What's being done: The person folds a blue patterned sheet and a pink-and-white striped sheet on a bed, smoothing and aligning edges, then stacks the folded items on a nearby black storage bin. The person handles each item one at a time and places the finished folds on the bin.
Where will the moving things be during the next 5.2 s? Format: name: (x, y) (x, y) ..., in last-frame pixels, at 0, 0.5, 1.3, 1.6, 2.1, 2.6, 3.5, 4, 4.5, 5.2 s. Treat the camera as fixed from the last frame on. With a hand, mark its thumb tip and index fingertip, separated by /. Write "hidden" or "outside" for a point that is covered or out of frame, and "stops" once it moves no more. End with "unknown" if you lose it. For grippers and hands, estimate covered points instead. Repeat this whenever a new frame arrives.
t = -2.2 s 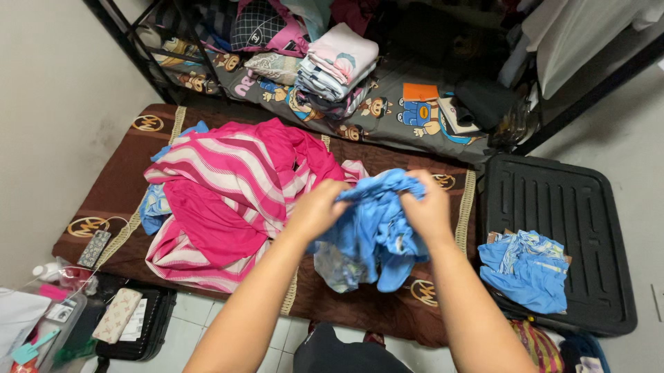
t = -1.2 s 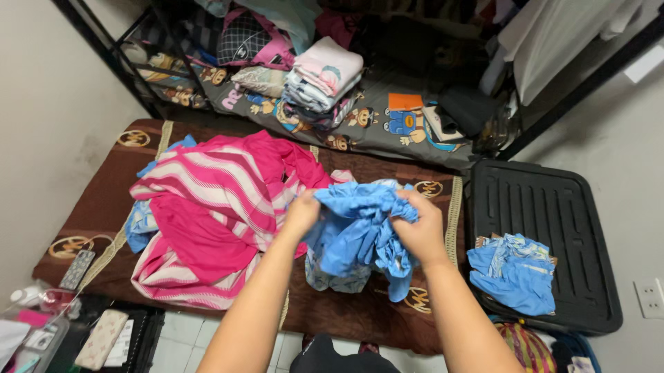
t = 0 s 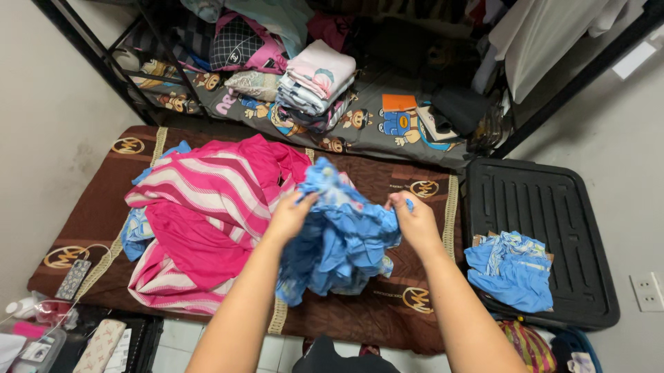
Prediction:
blue swirl-patterned sheet with ruffled edge: (337, 236) (330, 259) (354, 252) (364, 229) (397, 217) (348, 211) (328, 255) (296, 241) (243, 251) (227, 251)
left hand: (315, 199)/(318, 198) (321, 201)/(329, 189) (333, 223)/(333, 189) (293, 209)/(290, 193) (215, 235)/(204, 230) (176, 163)/(175, 154) (344, 219)/(343, 190) (270, 212)/(272, 207) (161, 225)/(182, 223) (83, 209)/(101, 218)
right hand: (391, 194)/(386, 207) (352, 227)/(348, 218) (378, 210)/(377, 201) (449, 182)/(461, 170) (580, 146)/(594, 140) (538, 182)/(543, 179) (335, 203)/(336, 189) (317, 248)/(306, 227) (267, 264)/(262, 237) (285, 305)/(280, 290)

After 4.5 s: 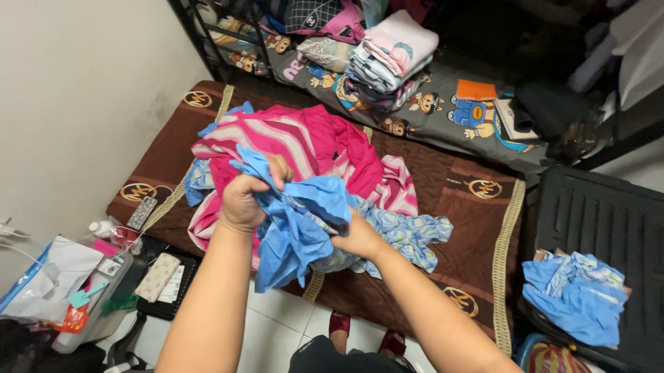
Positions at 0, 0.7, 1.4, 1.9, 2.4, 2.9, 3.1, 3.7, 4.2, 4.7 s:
blue swirl-patterned sheet with ruffled edge: (316, 223) (299, 220) (300, 208) (297, 213) (322, 206) (328, 213) (328, 219) (347, 241) (366, 251) (361, 248)
left hand: (258, 184)/(274, 186) (191, 155)/(204, 167) (204, 157)/(220, 169) (197, 150)/(217, 166) (237, 160)/(248, 150) (247, 158)/(249, 152) (244, 155)/(245, 150) (324, 202)/(341, 179) (369, 211)/(368, 207) (370, 215)/(363, 204)
right hand: (331, 239)/(330, 212) (340, 283)/(335, 266) (323, 229)/(318, 210) (321, 250)/(329, 239) (388, 224)/(404, 217) (397, 232)/(401, 223) (398, 224)/(403, 220) (390, 214)/(394, 209) (374, 222)/(376, 214) (382, 210)/(380, 202)

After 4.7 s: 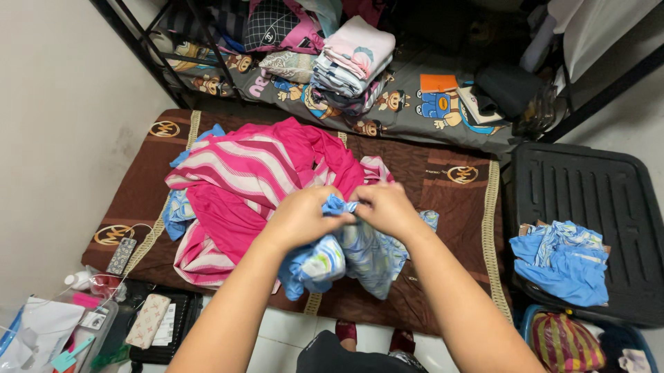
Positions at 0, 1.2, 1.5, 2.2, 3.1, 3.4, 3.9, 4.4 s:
blue swirl-patterned sheet with ruffled edge: (342, 252) (312, 239) (305, 237) (291, 236) (284, 239) (278, 238) (281, 241) (278, 236)
left hand: (345, 218)/(336, 209) (294, 198)/(293, 186) (271, 189)/(272, 178) (266, 199)/(264, 187) (231, 192)/(232, 186) (235, 188)/(235, 181) (244, 192)/(244, 185) (229, 188)/(233, 182)
right hand: (358, 211)/(355, 203) (326, 229)/(325, 219) (335, 249)/(342, 247) (326, 255)/(322, 246) (317, 240)/(316, 232) (307, 250)/(292, 237) (305, 248)/(297, 231) (298, 261)/(289, 248)

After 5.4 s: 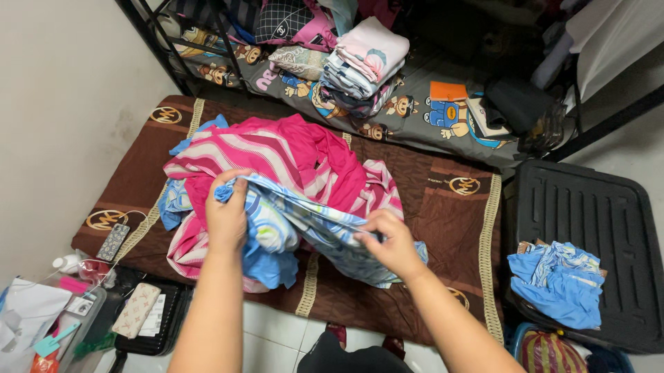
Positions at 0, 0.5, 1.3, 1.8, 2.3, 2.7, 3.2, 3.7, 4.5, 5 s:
blue swirl-patterned sheet with ruffled edge: (306, 228) (313, 222) (322, 228) (323, 232) (340, 223) (332, 223) (338, 214) (320, 219) (304, 226) (300, 237)
left hand: (243, 180)/(245, 174) (264, 170)/(268, 163) (262, 176)/(267, 168) (266, 174)/(270, 166) (261, 172)/(266, 166) (250, 171)/(254, 167) (169, 177)/(179, 164) (226, 166)/(231, 159) (232, 178)/(240, 173) (203, 215)/(209, 219)
right hand: (357, 237)/(365, 232) (332, 242)/(331, 215) (354, 239)/(364, 237) (357, 237)/(357, 232) (449, 173)/(451, 151) (445, 186)/(442, 171) (540, 175)/(538, 163) (441, 228)/(455, 212) (322, 239)/(324, 227) (351, 241)/(345, 236)

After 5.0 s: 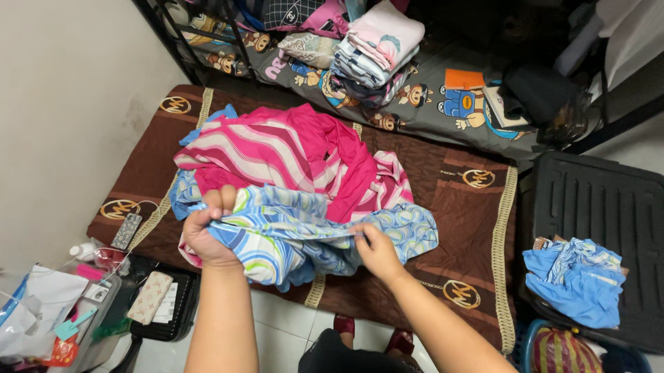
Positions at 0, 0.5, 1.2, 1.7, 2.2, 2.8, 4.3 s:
blue swirl-patterned sheet with ruffled edge: (306, 233) (308, 237) (307, 236) (314, 231) (369, 218) (412, 227) (526, 257)
left hand: (205, 212)/(213, 216) (211, 212)/(216, 221) (211, 212)/(218, 218) (245, 178)/(247, 175) (282, 175)/(285, 166) (345, 213)/(347, 202) (418, 243)/(422, 237)
right hand: (358, 236)/(353, 231) (327, 255)/(326, 236) (352, 262)/(348, 239) (387, 235)/(388, 230) (489, 194)/(497, 192) (549, 175)/(546, 173) outside

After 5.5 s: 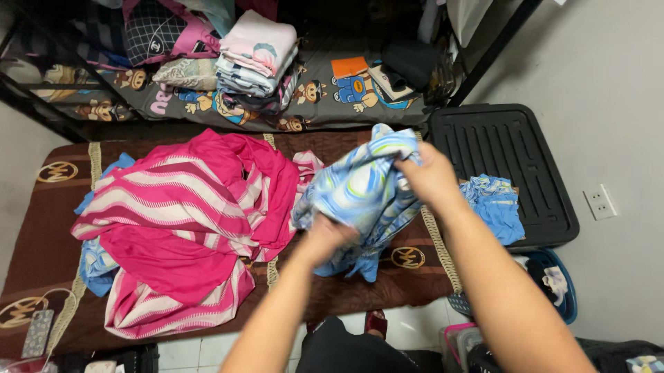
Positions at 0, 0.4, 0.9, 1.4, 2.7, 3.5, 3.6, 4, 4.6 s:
blue swirl-patterned sheet with ruffled edge: (361, 197) (355, 191) (373, 201) (374, 181) (342, 171) (355, 205) (357, 189) (347, 114) (341, 202)
left hand: (355, 232)/(345, 202) (187, 133)/(191, 128) (196, 133)/(176, 103) (205, 130)/(196, 128) (118, 98)/(115, 95) (198, 149)/(197, 145) (188, 125)/(186, 124) (125, 33)/(118, 26) (196, 265)/(194, 262)
right hand: (395, 162)/(397, 149) (516, 135)/(515, 130) (560, 151)/(561, 144) (591, 150)/(605, 141) (559, 150)/(563, 142) (540, 163)/(540, 160) (542, 149)/(541, 148) (582, 95)/(584, 88) (500, 244)/(499, 244)

